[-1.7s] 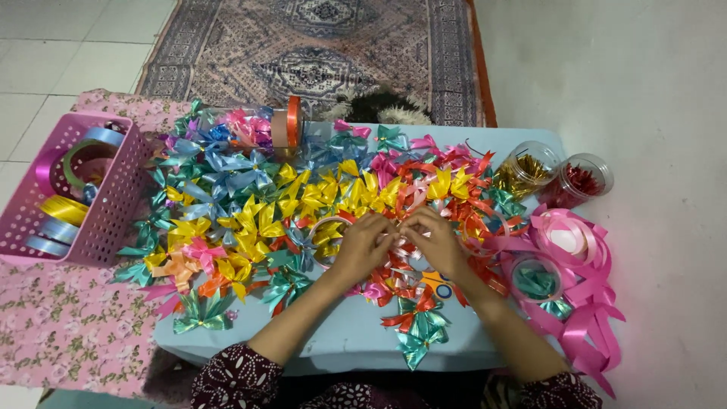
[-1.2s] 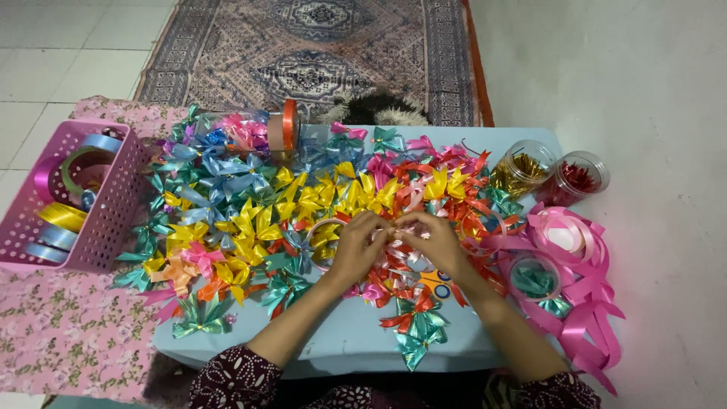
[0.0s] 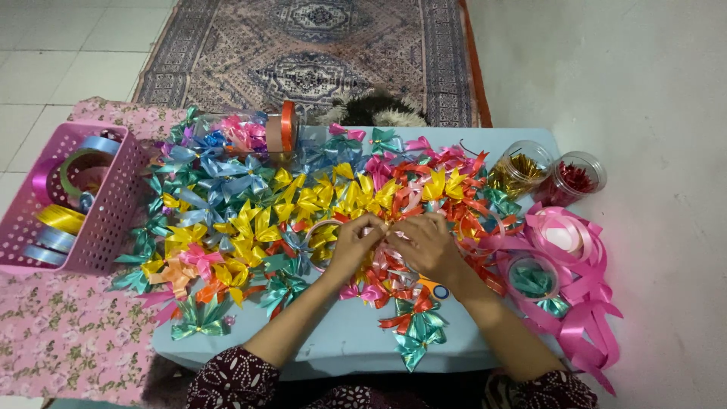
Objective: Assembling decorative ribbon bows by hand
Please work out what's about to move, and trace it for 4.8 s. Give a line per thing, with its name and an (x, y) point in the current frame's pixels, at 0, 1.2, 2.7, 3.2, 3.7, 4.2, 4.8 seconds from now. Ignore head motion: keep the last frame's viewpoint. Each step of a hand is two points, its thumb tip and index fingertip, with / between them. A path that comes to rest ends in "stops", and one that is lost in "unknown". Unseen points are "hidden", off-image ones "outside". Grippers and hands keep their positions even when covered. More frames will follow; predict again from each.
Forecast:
pale pink ribbon bow: (384, 233) (394, 232) (404, 242) (383, 232) (385, 235) (386, 233) (394, 234)

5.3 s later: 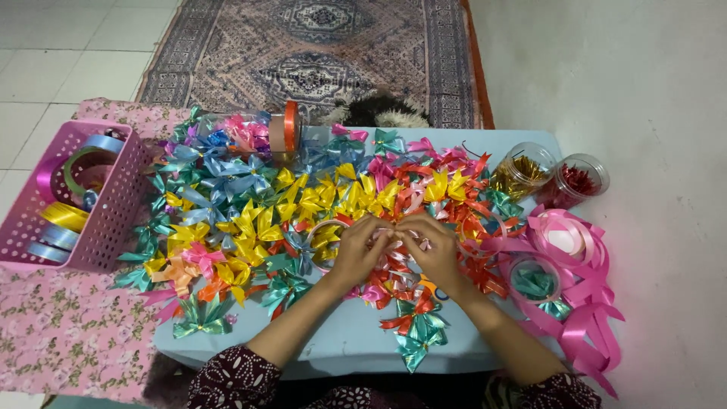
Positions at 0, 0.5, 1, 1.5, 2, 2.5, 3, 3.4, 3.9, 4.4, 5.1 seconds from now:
left hand: (391, 231)/(394, 231) (390, 232)/(392, 234) (390, 234)/(392, 235) (386, 230)/(387, 234) (389, 229)/(390, 228) (390, 232)/(391, 231) (389, 229)/(392, 226) (391, 233)/(390, 224) (394, 236)/(394, 230) (390, 223)/(387, 218) (382, 219)/(382, 215)

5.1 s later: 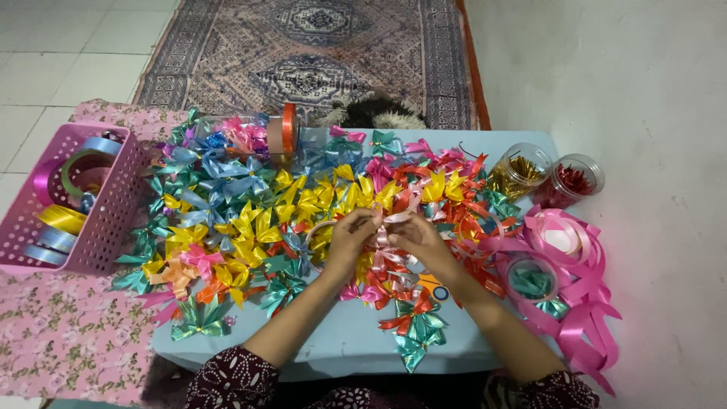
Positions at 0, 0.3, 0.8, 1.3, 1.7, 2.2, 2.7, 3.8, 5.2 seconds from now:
pale pink ribbon bow: (383, 225) (383, 225) (382, 226) (382, 227) (382, 228) (385, 233) (386, 235) (386, 238) (383, 242)
left hand: (380, 219)/(380, 215) (387, 223)/(381, 212) (383, 232)/(381, 220) (380, 231)/(377, 218) (379, 231)/(380, 225) (384, 235)/(382, 223) (386, 235)/(384, 227) (385, 231)/(387, 226) (380, 229)/(382, 237)
right hand: (385, 238)/(388, 225) (394, 233)/(390, 227) (397, 231)/(397, 228) (398, 229)/(398, 229) (402, 229)/(401, 230) (389, 240)/(383, 223) (390, 238)/(389, 229) (389, 242)/(388, 242) (388, 247)/(387, 244)

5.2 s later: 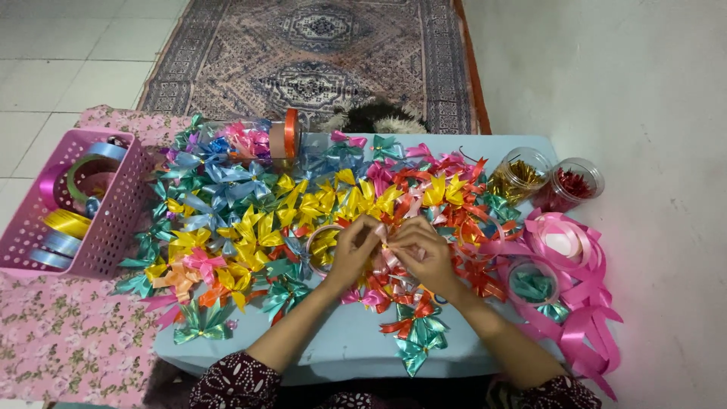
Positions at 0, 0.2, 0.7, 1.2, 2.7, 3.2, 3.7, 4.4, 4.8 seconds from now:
pale pink ribbon bow: (384, 243) (386, 243) (386, 245) (382, 242) (388, 241) (388, 238) (394, 238) (397, 234) (399, 231)
left hand: (382, 231)/(383, 238) (383, 237)/(383, 237) (388, 235)/(383, 231) (371, 233)/(376, 222) (389, 242)/(388, 238) (387, 240)/(388, 233) (388, 250)/(389, 244) (389, 242)/(392, 236) (392, 241)/(396, 234)
right hand: (389, 248)/(388, 245) (392, 246)/(390, 245) (386, 250)/(386, 248) (387, 248)/(387, 248) (393, 238)/(391, 238) (394, 235)/(393, 235) (392, 240)/(394, 231) (399, 233)/(395, 226) (399, 233)/(395, 222)

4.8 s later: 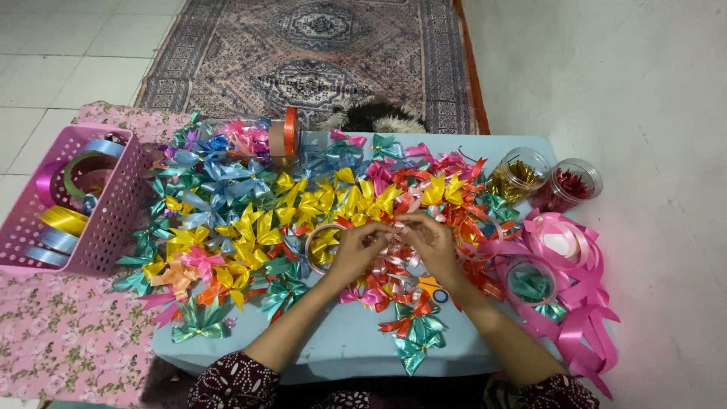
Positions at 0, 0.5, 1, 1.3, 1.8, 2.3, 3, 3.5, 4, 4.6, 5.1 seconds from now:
pale pink ribbon bow: (399, 231) (398, 232) (399, 234) (402, 233) (392, 244) (396, 240) (389, 246) (390, 244) (398, 236) (401, 233) (398, 243)
left hand: (392, 240)/(396, 234) (393, 240)/(396, 235) (396, 240)/(396, 233) (395, 241)/(395, 235) (396, 242)/(391, 238) (397, 241)/(396, 238) (385, 247)/(386, 246) (387, 246)/(387, 245) (390, 243)/(392, 232) (393, 239)/(395, 233) (395, 255)/(394, 252)
right hand: (399, 232)/(395, 222) (398, 232)/(396, 230) (400, 231)/(398, 227) (403, 230)/(402, 225) (396, 240)/(395, 236) (396, 239)/(400, 237) (393, 242)/(392, 240) (397, 240)/(394, 234) (399, 231)/(395, 224) (399, 230)/(398, 225) (398, 243)/(393, 240)

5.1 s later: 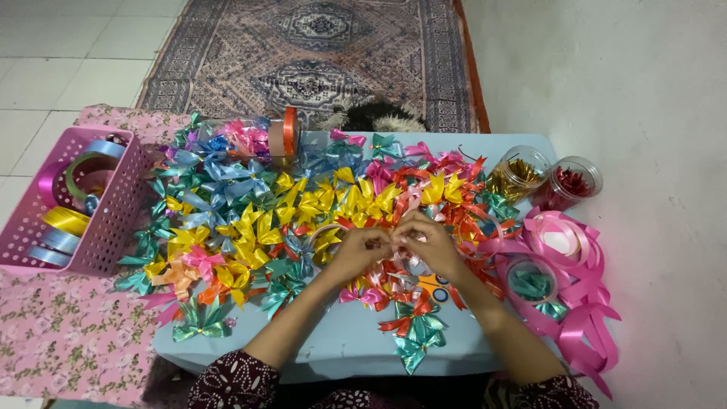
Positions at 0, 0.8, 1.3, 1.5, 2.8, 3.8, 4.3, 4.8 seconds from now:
pale pink ribbon bow: (398, 241) (386, 231) (385, 231) (387, 233) (387, 230) (387, 235) (390, 231) (386, 235)
left hand: (395, 253)/(393, 251) (387, 232)/(383, 230) (390, 231)/(386, 234) (393, 236)/(390, 234) (387, 234)/(383, 226) (387, 237)/(385, 231) (385, 246)/(387, 232) (383, 238)/(389, 221)
right hand: (397, 242)/(393, 239) (385, 247)/(388, 223) (390, 234)/(386, 226) (393, 233)/(392, 229) (393, 242)/(389, 222) (392, 235)/(391, 233) (397, 230)/(393, 230) (392, 238)/(389, 238)

